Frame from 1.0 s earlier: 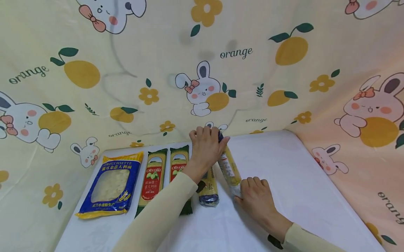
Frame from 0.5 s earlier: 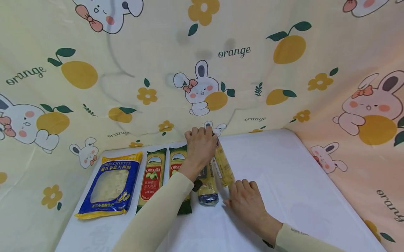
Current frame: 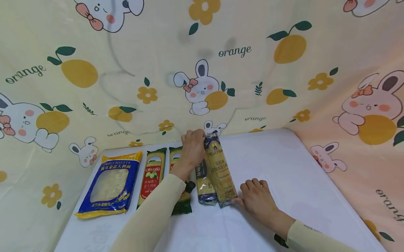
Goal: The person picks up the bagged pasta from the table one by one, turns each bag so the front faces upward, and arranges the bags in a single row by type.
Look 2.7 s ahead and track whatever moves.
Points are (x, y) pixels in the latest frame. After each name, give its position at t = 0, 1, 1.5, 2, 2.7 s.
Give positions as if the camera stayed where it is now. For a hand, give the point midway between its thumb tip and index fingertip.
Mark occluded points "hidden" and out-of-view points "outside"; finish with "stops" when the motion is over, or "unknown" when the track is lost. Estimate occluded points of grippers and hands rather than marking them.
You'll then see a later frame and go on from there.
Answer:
clear spaghetti bag with dark blue ends: (219, 169) (229, 170) (238, 179) (239, 180) (237, 183)
left hand: (208, 137) (219, 136) (227, 145) (229, 147) (241, 172)
right hand: (243, 198) (245, 202) (254, 209) (254, 207) (248, 195)

